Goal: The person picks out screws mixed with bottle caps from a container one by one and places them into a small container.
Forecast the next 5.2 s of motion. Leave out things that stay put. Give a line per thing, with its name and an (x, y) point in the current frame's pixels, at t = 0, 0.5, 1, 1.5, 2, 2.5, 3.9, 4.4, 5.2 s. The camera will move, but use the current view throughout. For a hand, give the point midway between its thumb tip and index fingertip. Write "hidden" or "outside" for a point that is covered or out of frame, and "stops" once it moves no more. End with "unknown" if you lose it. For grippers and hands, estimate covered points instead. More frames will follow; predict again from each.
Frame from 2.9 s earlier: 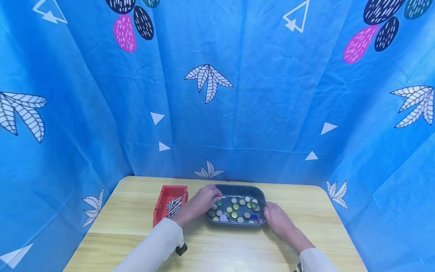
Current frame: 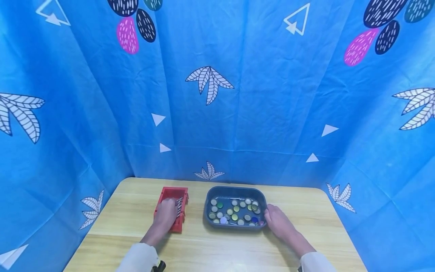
left hand: (172, 206) (174, 194) (191, 186) (217, 189) (229, 195) (229, 199) (228, 203) (229, 204) (224, 199)

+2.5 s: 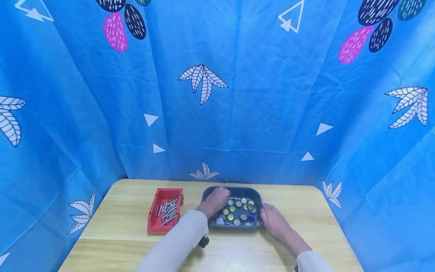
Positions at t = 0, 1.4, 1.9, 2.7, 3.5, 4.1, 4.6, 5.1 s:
long silver screw: hidden hidden (234, 199) (229, 198) (209, 199) (188, 197) (171, 201) hidden
left hand: (225, 199) (224, 204) (224, 204) (220, 200) (205, 201) (184, 202) (165, 203) (167, 206)

